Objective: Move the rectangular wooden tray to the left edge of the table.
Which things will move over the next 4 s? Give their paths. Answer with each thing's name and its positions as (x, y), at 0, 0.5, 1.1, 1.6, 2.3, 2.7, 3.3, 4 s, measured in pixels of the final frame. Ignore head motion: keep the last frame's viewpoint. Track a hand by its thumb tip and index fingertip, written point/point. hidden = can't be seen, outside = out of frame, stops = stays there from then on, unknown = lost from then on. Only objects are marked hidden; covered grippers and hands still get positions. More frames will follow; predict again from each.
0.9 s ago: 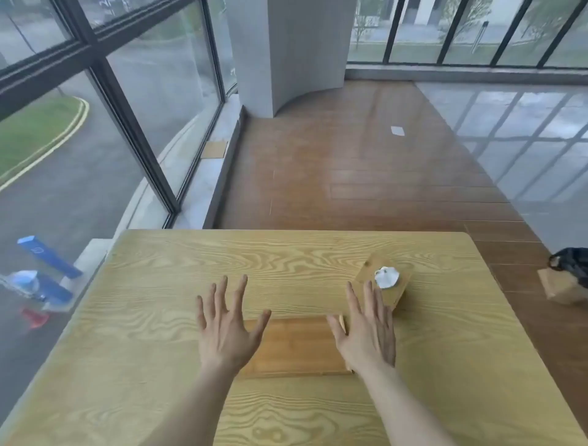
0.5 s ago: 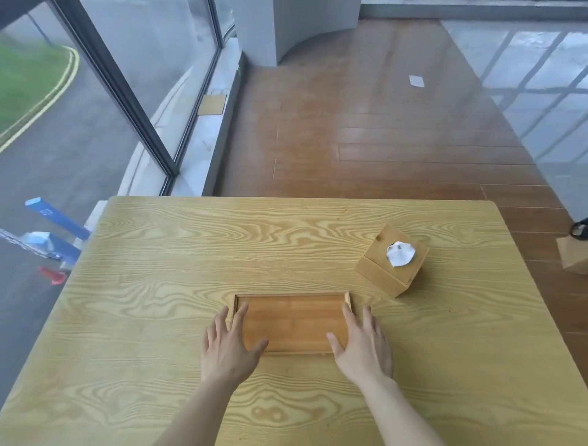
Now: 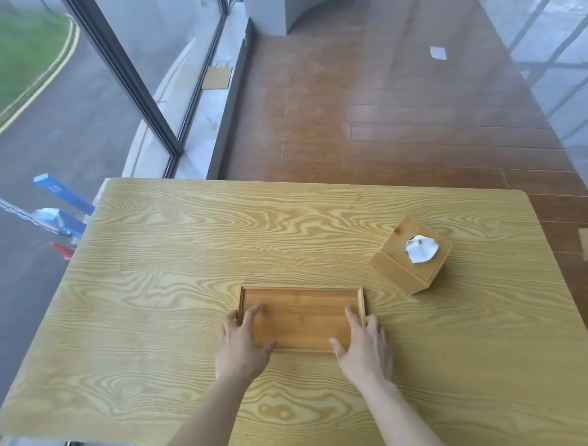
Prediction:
rectangular wooden tray: (302, 319) (246, 307) (119, 316) (97, 306) (105, 296) (106, 295) (109, 294) (112, 281)
left hand: (275, 338)/(257, 301) (210, 326)/(191, 297) (83, 351)/(59, 344) (64, 348)/(45, 345) (79, 330)/(54, 313) (77, 328)/(52, 312) (76, 328)/(52, 312) (83, 292)/(61, 263)
right hand: (332, 336)/(351, 304) (270, 320)/(293, 290) (123, 297)/(148, 269) (83, 282)/(101, 246) (94, 312)/(92, 277) (93, 308)/(89, 275) (87, 309)/(90, 271) (96, 283)/(120, 232)

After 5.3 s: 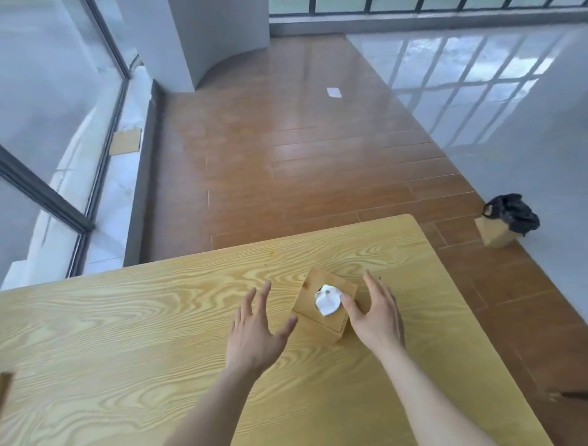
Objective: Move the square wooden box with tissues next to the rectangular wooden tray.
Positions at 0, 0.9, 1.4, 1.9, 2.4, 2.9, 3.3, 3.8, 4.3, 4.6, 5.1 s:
square wooden tissue box: (324, 304) (313, 311) (313, 316) (271, 307) (81, 339) outside outside outside outside outside outside
left hand: (296, 314)/(268, 279) (298, 307)/(288, 307) (296, 320)/(290, 308) (238, 316)/(235, 302) (9, 363)/(13, 345) outside outside outside outside outside outside
right hand: (344, 294)/(366, 270) (334, 308)/(342, 299) (335, 320)/(332, 312) (282, 315)/(293, 300) (68, 344)/(93, 326) outside outside outside outside outside outside

